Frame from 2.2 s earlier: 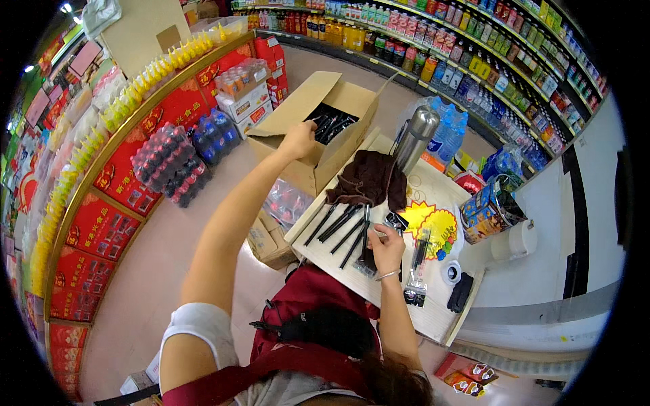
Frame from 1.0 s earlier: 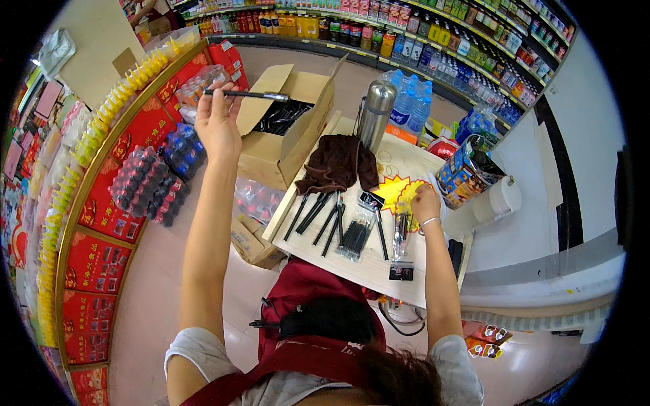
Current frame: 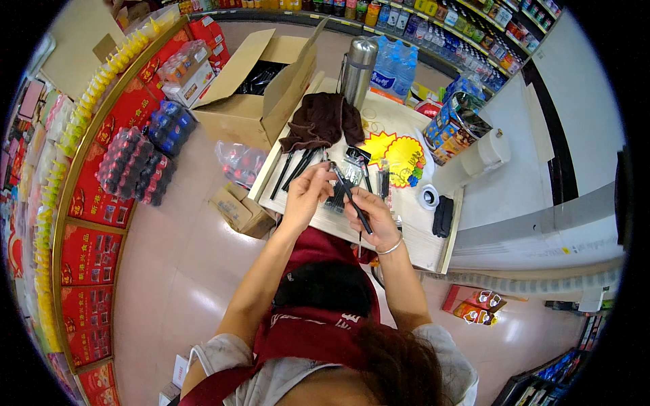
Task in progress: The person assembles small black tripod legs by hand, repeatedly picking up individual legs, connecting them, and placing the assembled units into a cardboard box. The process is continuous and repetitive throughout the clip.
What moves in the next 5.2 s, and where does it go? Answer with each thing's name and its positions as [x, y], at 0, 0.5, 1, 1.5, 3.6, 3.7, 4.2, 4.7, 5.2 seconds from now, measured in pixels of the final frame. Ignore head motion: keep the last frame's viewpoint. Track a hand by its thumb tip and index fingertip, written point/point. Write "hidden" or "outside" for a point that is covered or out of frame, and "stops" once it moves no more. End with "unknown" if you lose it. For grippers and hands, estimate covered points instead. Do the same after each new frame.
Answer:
black gel pen: [351, 199] [358, 199] [352, 213] [354, 211] [350, 198] [350, 198] [356, 204] [346, 205] [345, 209]
thin pen refill: [360, 242] [363, 242] [366, 242] [367, 238] [396, 189] [396, 189] hidden hidden hidden
left hand: [327, 174]/[334, 172] [304, 161]/[309, 163] [338, 186]/[347, 190] [340, 186]/[349, 190] [361, 210]/[361, 201] [362, 211]/[361, 202] [364, 214]/[364, 206] [347, 206]/[351, 201] [334, 197]/[333, 194]
right hand: [356, 193]/[348, 200] [358, 209]/[359, 214] [354, 211]/[346, 219] [353, 212]/[345, 214] [446, 179]/[420, 176] [445, 178]/[419, 175] [373, 178]/[357, 188] [364, 187]/[353, 195] [342, 208]/[342, 207]

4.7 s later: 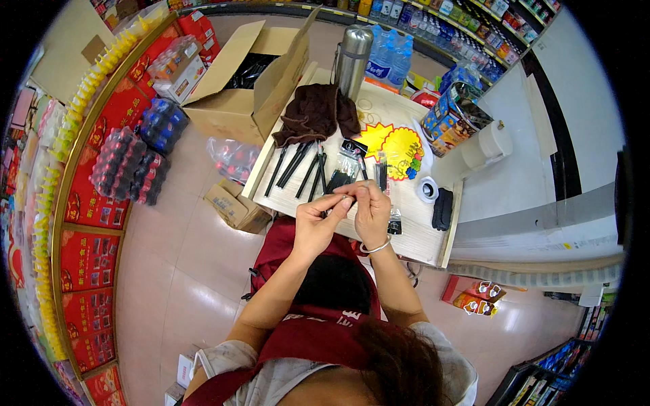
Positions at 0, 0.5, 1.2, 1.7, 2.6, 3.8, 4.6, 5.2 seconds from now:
black gel pen: [343, 201] [343, 205] [363, 199] [360, 200] [354, 200] [342, 199] [333, 217] [333, 218]
left hand: [345, 202]/[349, 197] [332, 193]/[330, 190] [307, 156]/[314, 159] [309, 165]/[313, 168] [329, 182]/[340, 175] [319, 181]/[327, 176] [272, 172]/[303, 161] [301, 183]/[317, 175]
right hand: [362, 183]/[351, 190] [340, 204]/[340, 203] [352, 190]/[353, 186] unknown

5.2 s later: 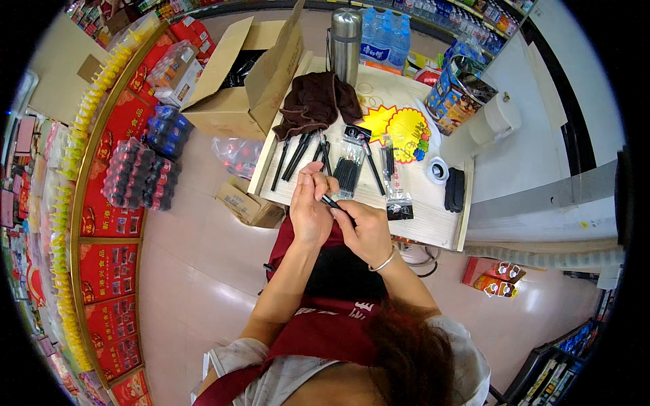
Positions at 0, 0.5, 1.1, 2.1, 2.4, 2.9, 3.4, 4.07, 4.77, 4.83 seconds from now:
black gel pen: [337, 207] [347, 181] [332, 153] stops
black gel pen: hidden hidden hidden hidden hidden [247, 78] [318, 180] [363, 185] [357, 193] [356, 193]
thin pen refill: hidden hidden hidden hidden hidden hidden [347, 190] [383, 193] [371, 186] [370, 186]
left hand: [301, 175]/[316, 165] [315, 175]/[319, 159] [360, 205]/[350, 181] [235, 91]/[236, 84] [254, 75]/[256, 73] [233, 93]/[227, 79] [313, 176]/[319, 177] [279, 146]/[291, 161] [337, 169]/[348, 170] [336, 168]/[346, 169]
right hand: [336, 211]/[338, 208] [351, 190]/[352, 187] [407, 138]/[408, 135] [425, 120]/[425, 118] [414, 151]/[414, 153] [426, 151]/[418, 151] [336, 201]/[332, 206] [373, 200]/[366, 206] [365, 194]/[355, 207] [363, 195]/[354, 206]

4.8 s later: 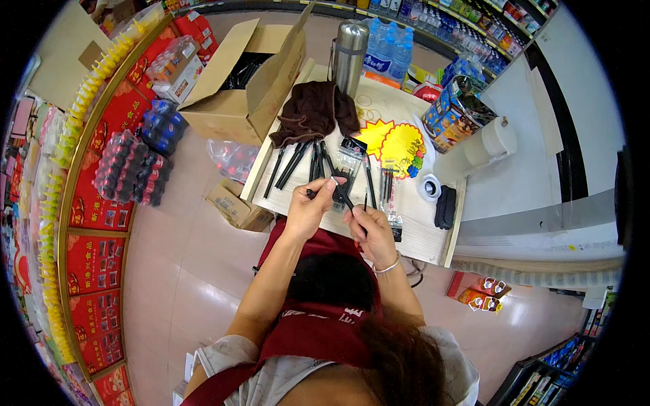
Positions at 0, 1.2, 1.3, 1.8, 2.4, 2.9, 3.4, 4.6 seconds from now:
black gel pen: [350, 207] [342, 213] [340, 213] [339, 210] [363, 224] [361, 247] [372, 246] [357, 228]
thin pen refill: [365, 201] [407, 183] [404, 179] [385, 183] hidden hidden hidden hidden
left hand: [332, 181]/[342, 182] [340, 201]/[345, 203] [342, 206]/[347, 205] [345, 215]/[349, 212] [336, 198]/[341, 202] [327, 182]/[333, 184] [331, 185]/[335, 190] [324, 167]/[331, 171]
right hand: [357, 209]/[347, 220] [415, 175]/[394, 179] [415, 172]/[394, 177] [389, 175]/[376, 184] [365, 184]/[361, 206] [348, 205]/[351, 234] [352, 208]/[360, 233] [346, 221]/[350, 230]

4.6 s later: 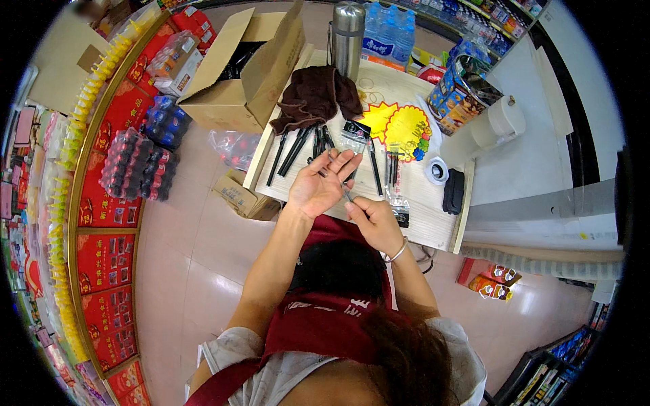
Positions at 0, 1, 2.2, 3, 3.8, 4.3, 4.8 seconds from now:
black gel pen: [362, 213] [365, 199] [353, 184] [339, 199] [361, 171] [361, 159] [361, 159]
left hand: [326, 151]/[332, 156] [336, 163]/[351, 162] [329, 165]/[338, 160] [299, 157]/[334, 148] [324, 177]/[330, 166] [339, 190]/[333, 173] [234, 79]/[232, 74]
right hand: [349, 206]/[354, 215] [349, 184]/[353, 192] [350, 185]/[355, 180] [344, 207]/[347, 200] [360, 183]/[360, 177] [394, 153]/[400, 151] [413, 136]/[414, 139]

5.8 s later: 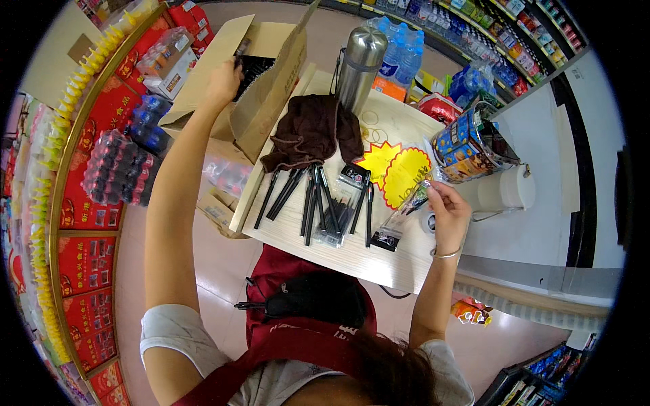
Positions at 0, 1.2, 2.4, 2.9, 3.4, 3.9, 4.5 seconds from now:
black gel pen: [240, 55] [381, 190] [322, 234] [329, 237] [344, 231] [331, 223] [364, 240]
black gel pen: [240, 55] [380, 192] [317, 223] [322, 226] [337, 215] [319, 216] [307, 228]
clear plastic refill packet: [404, 213] [401, 252] stops
thin pen refill: hidden [442, 219] [358, 241] [365, 250] [379, 239] [374, 250] [390, 248]
left hand: [239, 63]/[237, 59] [397, 209]/[391, 197] [347, 231]/[349, 231] [341, 212]/[337, 219] [343, 197]/[351, 200] [323, 205]/[337, 198] [331, 246]/[335, 241]
right hand: [429, 192]/[431, 185] [461, 212]/[466, 208] [357, 245]/[355, 250] [365, 252]/[369, 252] [368, 241]/[365, 243] [349, 250]/[348, 251] [368, 239]/[366, 237]

